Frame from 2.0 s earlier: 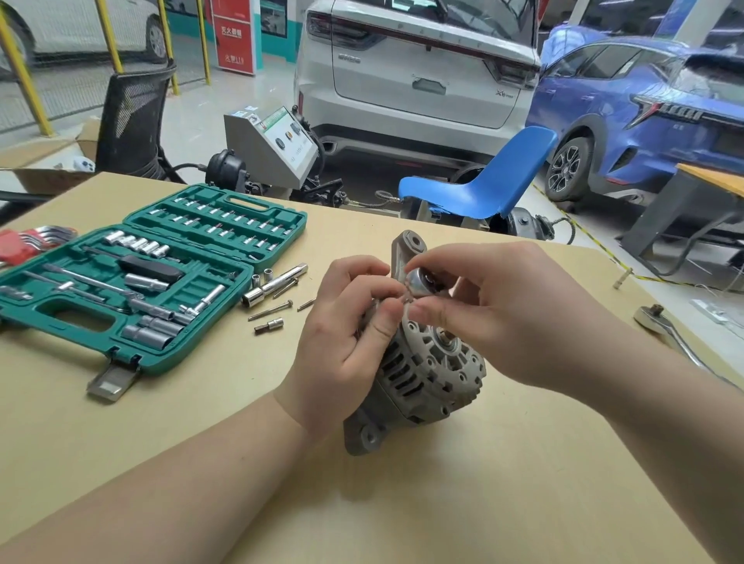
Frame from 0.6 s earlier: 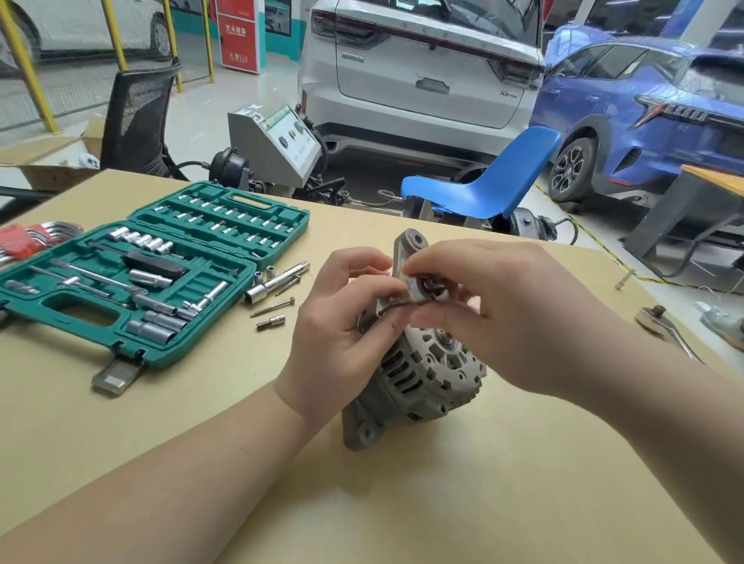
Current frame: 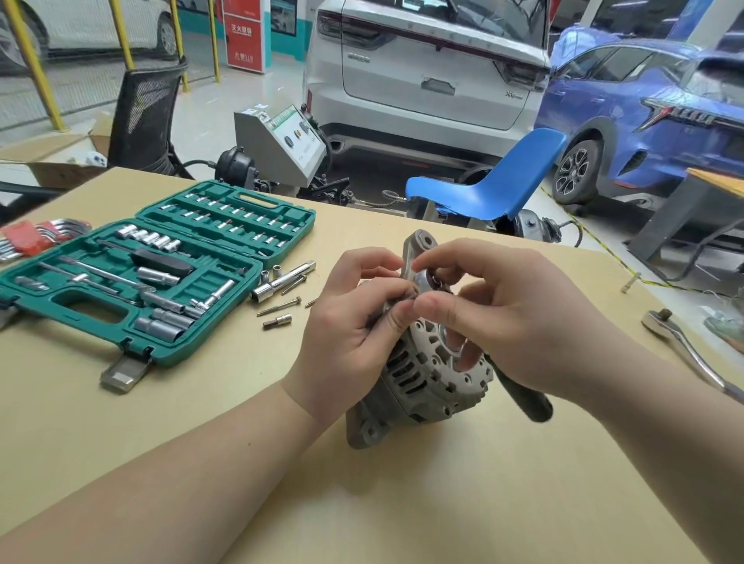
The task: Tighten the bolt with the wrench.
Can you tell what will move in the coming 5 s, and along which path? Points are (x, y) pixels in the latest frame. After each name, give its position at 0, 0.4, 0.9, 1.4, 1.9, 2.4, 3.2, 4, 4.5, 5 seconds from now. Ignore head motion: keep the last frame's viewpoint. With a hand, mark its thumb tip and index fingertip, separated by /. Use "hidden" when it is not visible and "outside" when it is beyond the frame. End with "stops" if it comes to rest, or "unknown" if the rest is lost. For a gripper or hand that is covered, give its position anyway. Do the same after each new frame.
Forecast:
ratchet wrench with green and black handle: (482, 354) (467, 375) (469, 305) (489, 330) (485, 339) (442, 292) (462, 380) (461, 377) (433, 284) (441, 281)
right hand: (419, 297)/(415, 280) (441, 301)/(408, 300) (444, 286)/(404, 277) (446, 288)/(414, 280) (437, 292)/(416, 269) (421, 307)/(410, 274) (409, 304)/(435, 296) (411, 303)/(431, 294) (416, 304)/(416, 278) (422, 298)/(413, 267)

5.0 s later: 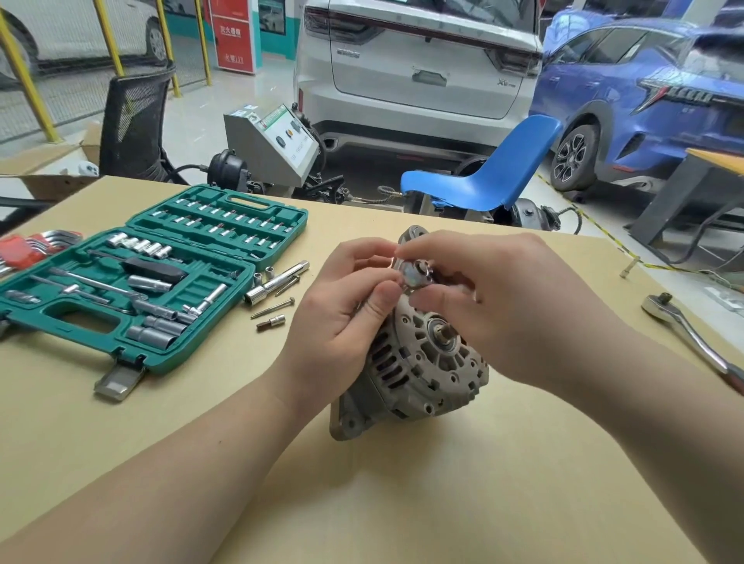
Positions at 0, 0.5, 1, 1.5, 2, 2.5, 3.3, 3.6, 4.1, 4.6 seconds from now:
ratchet wrench with green and black handle: (428, 276) (461, 359) (421, 276) (453, 276) (466, 349) (468, 353) (442, 366) (432, 270) (425, 286) (423, 281)
left hand: (390, 279)/(407, 280) (392, 289)/(399, 286) (396, 290)/(404, 283) (390, 276)/(410, 283) (390, 283)/(402, 279) (394, 294)/(397, 283) (393, 293)/(398, 283) (400, 301)/(404, 267) (399, 335)/(382, 246) (393, 341)/(402, 284)
right hand: (409, 294)/(399, 263) (397, 298)/(404, 274) (402, 296)/(397, 268) (410, 295)/(392, 266) (398, 293)/(403, 264) (387, 296)/(408, 276) (378, 289)/(411, 277) (420, 284)/(409, 268) (363, 280)/(398, 310) (366, 283)/(396, 293)

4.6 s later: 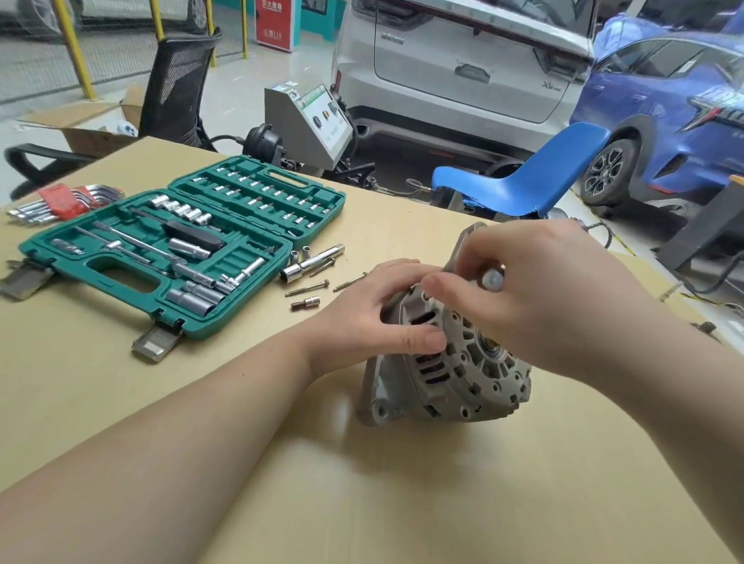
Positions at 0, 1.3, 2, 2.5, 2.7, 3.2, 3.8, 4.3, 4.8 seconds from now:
ratchet wrench with green and black handle: (493, 279) (492, 282) (491, 300) (494, 298) (543, 313) (562, 308) (562, 313) (557, 304) (558, 304)
left hand: (443, 337)/(452, 279) (420, 322)/(441, 280) (421, 316)/(439, 283) (416, 314)/(436, 282) (415, 314)/(435, 284) (419, 314)/(438, 282) (413, 317)/(431, 294) (412, 317)/(433, 286) (417, 314)/(437, 284)
right hand: (432, 274)/(459, 288) (446, 275)/(444, 289) (438, 289)/(437, 285) (440, 283)/(441, 279) (442, 280)/(449, 288) (448, 289)/(459, 288) (438, 288)/(467, 296) (436, 285)/(463, 287) (448, 281)/(473, 287)

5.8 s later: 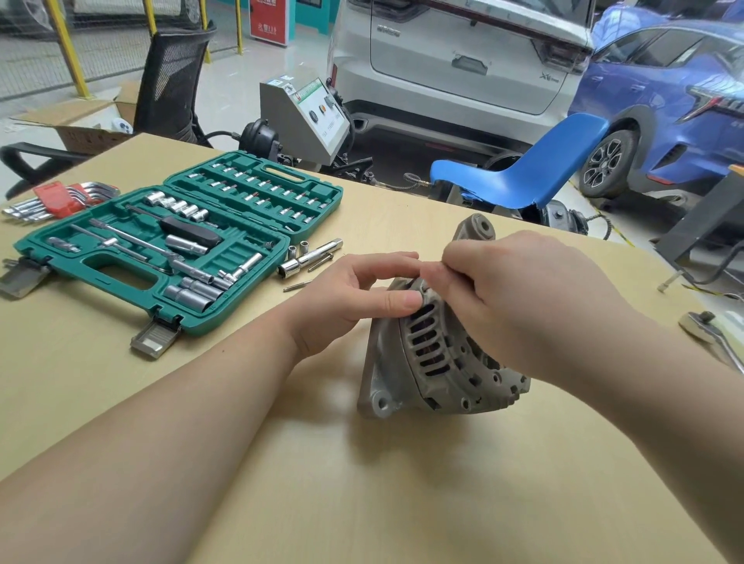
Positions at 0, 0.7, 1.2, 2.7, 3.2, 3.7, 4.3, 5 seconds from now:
ratchet wrench with green and black handle: hidden (509, 331) (511, 340) (537, 281) (532, 274) (500, 361) (484, 276) (516, 344)
left hand: (413, 306)/(429, 281) (445, 264)/(446, 244) (440, 261)/(438, 251) (455, 292)/(448, 273) (451, 292)/(445, 272) (454, 280)/(448, 270) (443, 282)/(439, 270) (453, 287)/(441, 278)
right hand: (424, 260)/(475, 298) (460, 291)/(468, 229) (464, 274)/(465, 215) (471, 283)/(454, 243) (471, 284)/(448, 256) (443, 282)/(453, 249) (458, 288)/(449, 254) (498, 279)/(475, 264)

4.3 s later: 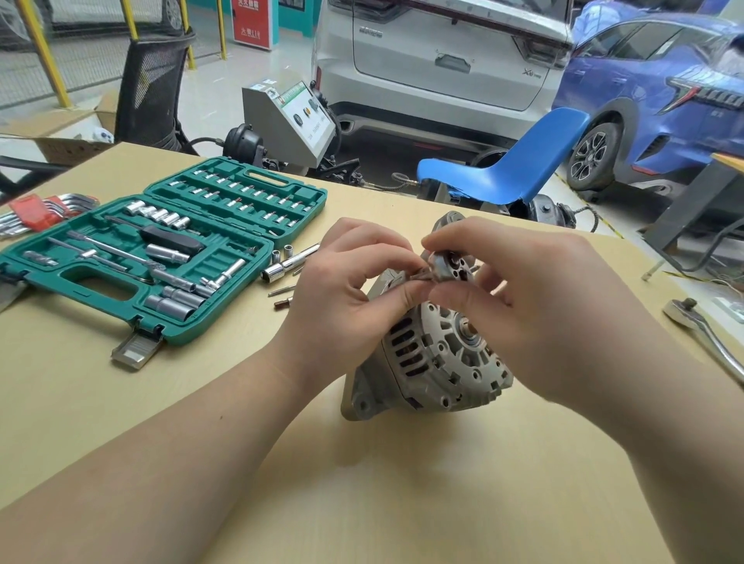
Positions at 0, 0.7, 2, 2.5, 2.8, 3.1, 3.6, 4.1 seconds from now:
ratchet wrench with green and black handle: (459, 273) (494, 339) (493, 279) (486, 346) (522, 303) (508, 324) (521, 302) (501, 276)
gray metal alternator: (428, 335) (429, 334) (428, 335) (428, 339) (438, 340) (446, 339) stops
left hand: (422, 280)/(418, 269) (431, 285)/(419, 277) (424, 277)/(426, 267) (415, 275)/(418, 260) (407, 275)/(418, 265) (427, 273)/(423, 262) (421, 281)/(410, 260) (422, 284)/(414, 263)
right hand: (434, 286)/(424, 253) (474, 276)/(450, 262) (452, 285)/(427, 252) (426, 279)/(416, 243) (425, 280)/(426, 244) (462, 284)/(440, 252) (466, 280)/(427, 256) (460, 270)/(407, 243)

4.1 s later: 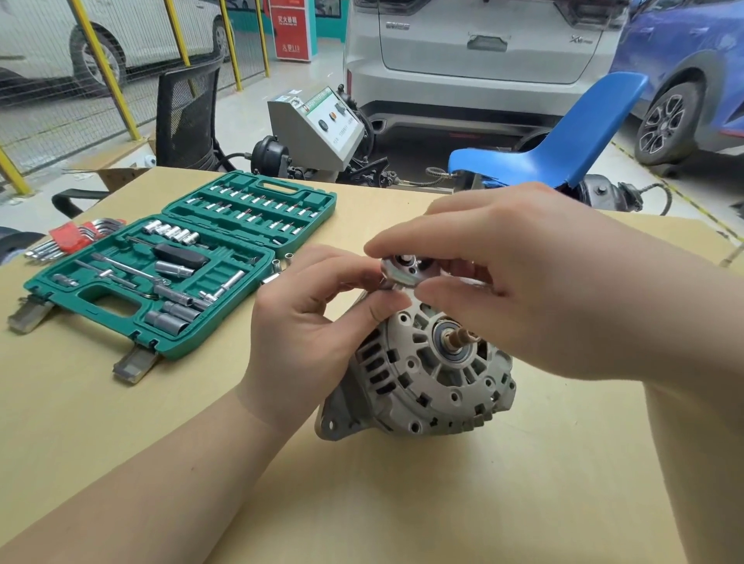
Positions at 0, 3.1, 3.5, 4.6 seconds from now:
ratchet wrench with green and black handle: (465, 283) (464, 293) (464, 288) (376, 393)
left hand: (393, 293)/(385, 269) (381, 282)/(388, 271) (389, 283)/(396, 267) (373, 278)/(389, 277)
right hand: (417, 278)/(353, 250) (377, 315)/(394, 285) (386, 290)/(392, 269) (385, 304)/(373, 285)

